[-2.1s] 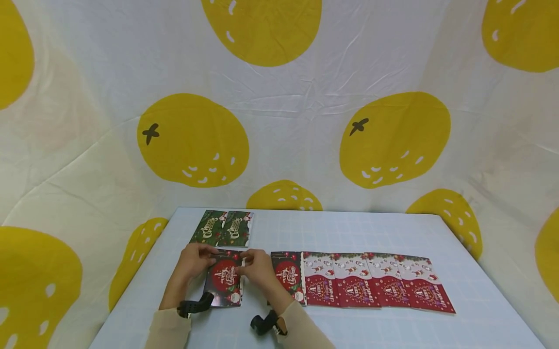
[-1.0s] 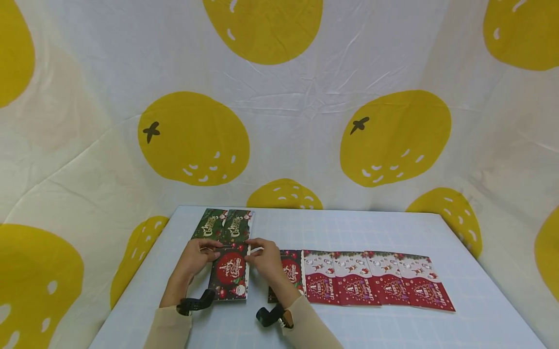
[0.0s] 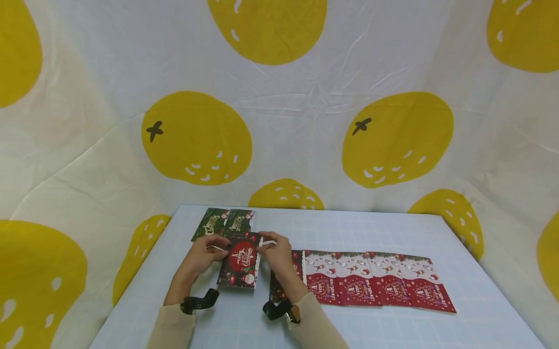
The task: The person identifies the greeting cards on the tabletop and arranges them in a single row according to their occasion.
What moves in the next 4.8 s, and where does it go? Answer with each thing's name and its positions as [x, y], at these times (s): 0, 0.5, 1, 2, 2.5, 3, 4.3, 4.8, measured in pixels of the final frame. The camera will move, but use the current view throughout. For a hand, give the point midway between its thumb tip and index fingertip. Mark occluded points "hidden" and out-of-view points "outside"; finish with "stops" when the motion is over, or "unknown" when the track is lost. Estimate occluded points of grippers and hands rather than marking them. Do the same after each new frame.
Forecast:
dark Christmas card with red circle: [240, 259] [253, 248] [258, 246] [243, 229] [245, 231] [250, 227] [266, 224] [267, 226]
left hand: [225, 251] [233, 254] [237, 257] [226, 246] [226, 246] [231, 242] [250, 235] [251, 237]
right hand: [256, 243] [270, 234] [275, 233] [256, 244] [255, 247] [260, 243] [277, 237] [276, 239]

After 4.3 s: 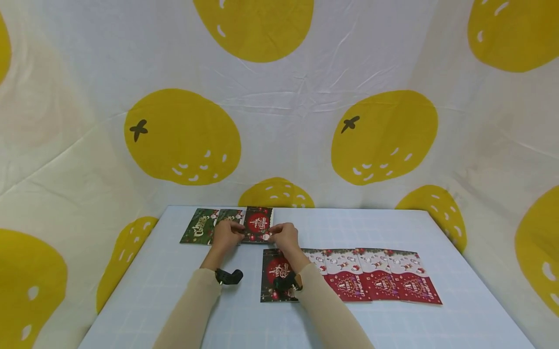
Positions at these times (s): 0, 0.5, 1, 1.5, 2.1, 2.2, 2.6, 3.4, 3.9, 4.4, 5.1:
left hand: [241, 235] [242, 237] [241, 238] [241, 239] [242, 238] [241, 238] [241, 237] [244, 238] [254, 241] [260, 247] [262, 254]
right hand: [267, 237] [267, 239] [267, 239] [268, 239] [267, 240] [267, 240] [267, 240] [269, 238] [277, 241] [284, 246] [292, 253]

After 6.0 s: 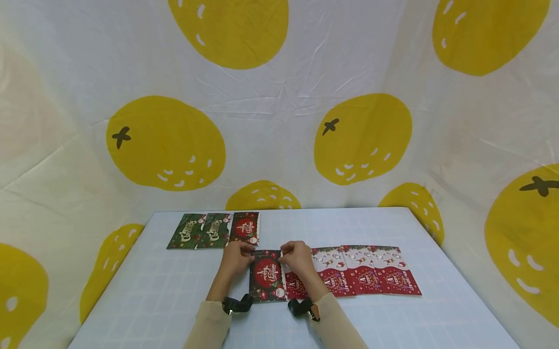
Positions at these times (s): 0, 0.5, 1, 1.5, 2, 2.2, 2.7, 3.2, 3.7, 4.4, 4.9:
dark Christmas card with red circle: [267, 275] [268, 276] [265, 273] [264, 269] [264, 268] [265, 267] [270, 261] [278, 252] [283, 247] [280, 243] [269, 235]
right hand: [279, 257] [279, 257] [279, 254] [279, 251] [277, 252] [277, 251] [284, 246] [296, 239] [302, 236] [297, 236] [284, 244]

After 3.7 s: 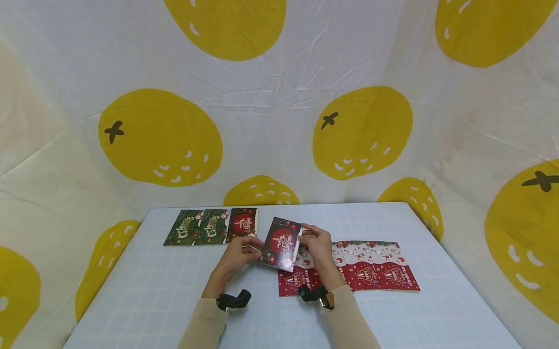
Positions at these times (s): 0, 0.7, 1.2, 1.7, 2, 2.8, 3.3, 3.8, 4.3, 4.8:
dark Christmas card with red circle: [281, 243] [278, 239] [267, 231] [263, 229] [264, 230] [270, 227] stops
left hand: [259, 253] [257, 250] [247, 245] [245, 244] [246, 244] [253, 241] [256, 235] stops
right hand: [300, 232] [295, 233] [282, 240] [277, 245] [277, 246] [284, 241] [285, 234] stops

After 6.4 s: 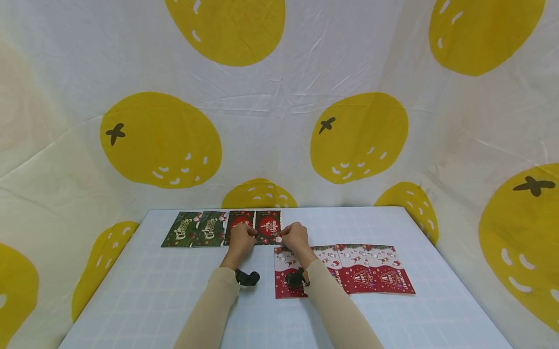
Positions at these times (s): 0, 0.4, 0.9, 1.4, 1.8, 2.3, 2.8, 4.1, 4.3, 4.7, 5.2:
left hand: [255, 239] [254, 239] [255, 240] [262, 240] [271, 245] [275, 251] [274, 253] [273, 251] [271, 250] stops
right hand: [280, 239] [278, 240] [278, 237] [286, 235] [294, 237] [302, 245] [303, 252] [302, 254] [302, 252] [298, 249] [298, 248]

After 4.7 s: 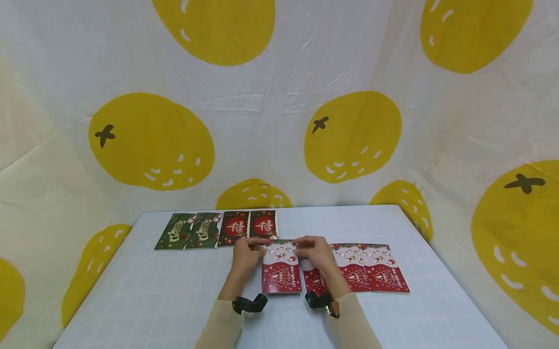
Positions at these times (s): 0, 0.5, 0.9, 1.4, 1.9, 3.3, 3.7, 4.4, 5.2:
red and white Christmas card: [281, 266] [282, 264] [286, 259] [295, 249] [296, 245] [278, 233] [281, 234] [288, 225] [291, 224]
left hand: [264, 248] [264, 247] [268, 246] [277, 254] [278, 254] [263, 246] [266, 247] [275, 235] [278, 233]
right hand: [293, 249] [292, 248] [299, 244] [312, 238] [313, 236] [293, 247] [296, 247] [303, 236] [305, 234]

